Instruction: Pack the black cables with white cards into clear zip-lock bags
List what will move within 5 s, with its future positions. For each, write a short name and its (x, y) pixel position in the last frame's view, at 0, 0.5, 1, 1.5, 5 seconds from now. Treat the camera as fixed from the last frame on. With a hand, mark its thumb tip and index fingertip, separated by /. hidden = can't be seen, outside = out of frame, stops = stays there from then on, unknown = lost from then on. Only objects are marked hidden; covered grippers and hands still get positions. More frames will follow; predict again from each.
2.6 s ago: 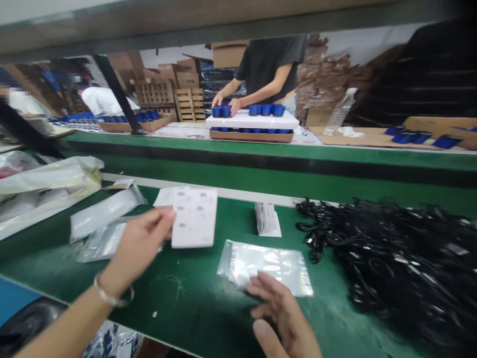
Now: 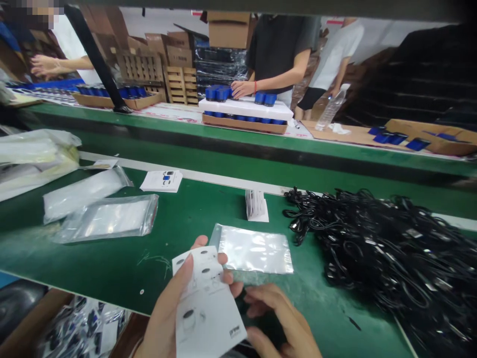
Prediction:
stack of white printed cards: (206, 303) (221, 309) (222, 320) (222, 328) (226, 312)
left hand: (194, 253)/(207, 238) (207, 275)/(231, 259) (230, 344)/(245, 293) (236, 341)/(248, 306) (225, 305)/(219, 312)
right hand: (241, 343)/(241, 304) (240, 321)/(241, 303) (244, 318)/(232, 300) (242, 317)/(229, 309) (240, 317)/outside

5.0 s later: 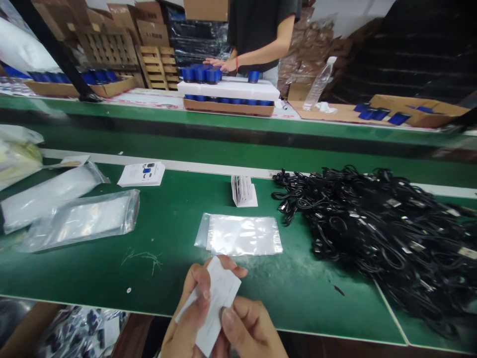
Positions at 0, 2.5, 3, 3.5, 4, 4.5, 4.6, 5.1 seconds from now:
stack of white printed cards: (212, 301) (215, 301) (230, 280) (229, 285) (240, 290) (218, 283) (230, 284) (244, 264)
right hand: (225, 305)/(212, 347) (235, 284)/(219, 317) (258, 268)/(253, 302) (249, 292)/(243, 324) (252, 288)/(260, 342) (273, 285)/(259, 270) (277, 322)/(264, 276) (259, 268)/(269, 293)

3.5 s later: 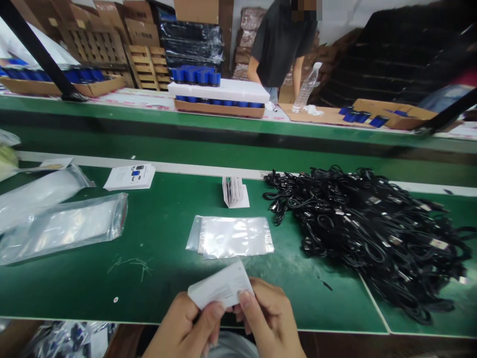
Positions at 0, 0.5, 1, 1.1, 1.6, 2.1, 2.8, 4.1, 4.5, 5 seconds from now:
stack of white printed cards: (221, 287) (231, 292) (209, 287) (222, 287) (235, 265) (242, 188) hidden hidden hidden hidden
stack of small clear zip-lock bags: (233, 236) (233, 236) (233, 236) (233, 236) (233, 236) (233, 236) (238, 243) (230, 244) (221, 231) (225, 237)
small clear zip-lock bag: hidden hidden hidden hidden hidden hidden hidden hidden (191, 229) (195, 252)
left hand: (221, 298)/(215, 334) (210, 352)/(236, 274) (196, 324)/(206, 238) (235, 318)/(204, 234) (243, 294)/(210, 235) (217, 194)/(203, 185) (221, 231)/(212, 200) (206, 225)/(206, 231) (176, 220)/(189, 223) (166, 250)/(165, 235)
right hand: (240, 294)/(234, 326) (243, 290)/(252, 343) (263, 285)/(250, 271) (265, 323)/(254, 277) (250, 269)/(260, 293) (245, 185)/(248, 187) (252, 251)/(248, 222) (240, 271)/(237, 223) (239, 250)/(243, 217) (215, 250)/(217, 267)

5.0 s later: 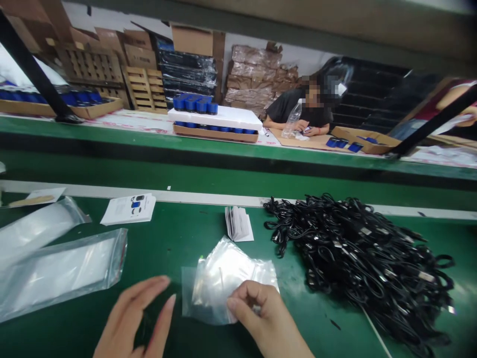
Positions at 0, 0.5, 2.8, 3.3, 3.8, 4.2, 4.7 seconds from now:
small clear zip-lock bag: (206, 299) (204, 312) hidden (161, 287) (180, 292) stops
single folded white card: hidden hidden (255, 285) outside outside outside (213, 335)
left hand: (178, 302)/(173, 281) (213, 326)/outside unknown
right hand: (227, 297)/(230, 315) (220, 337)/(222, 349) (268, 279)/(275, 298) outside/(202, 340) unknown

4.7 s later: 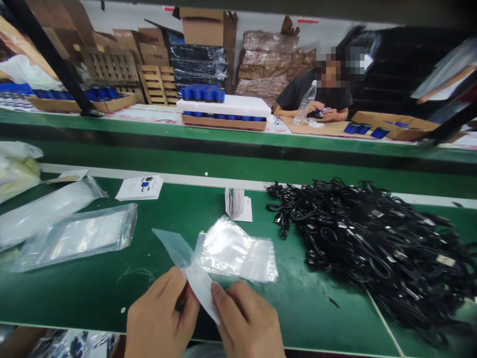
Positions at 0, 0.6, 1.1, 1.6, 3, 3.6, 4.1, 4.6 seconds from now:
small clear zip-lock bag: (179, 252) (172, 256) (180, 261) (179, 256) hidden (200, 278) (202, 277) (211, 276)
single folded white card: (203, 289) (197, 285) (202, 283) (212, 287) hidden (194, 276) (197, 273) (206, 267)
coiled black cable: hidden hidden hidden hidden hidden (284, 229) (228, 303) (227, 306)
left hand: (188, 280)/(189, 293) (186, 282)/(189, 293) (190, 288)/(195, 300) (198, 289)/(205, 298) unknown
right hand: (225, 297)/(212, 290) (218, 295)/(206, 301) (218, 287)/(211, 307) (224, 303)/(210, 308) (261, 263)/(252, 259) (280, 236)/(277, 246) (234, 314)/(221, 315) (230, 306)/(227, 316)

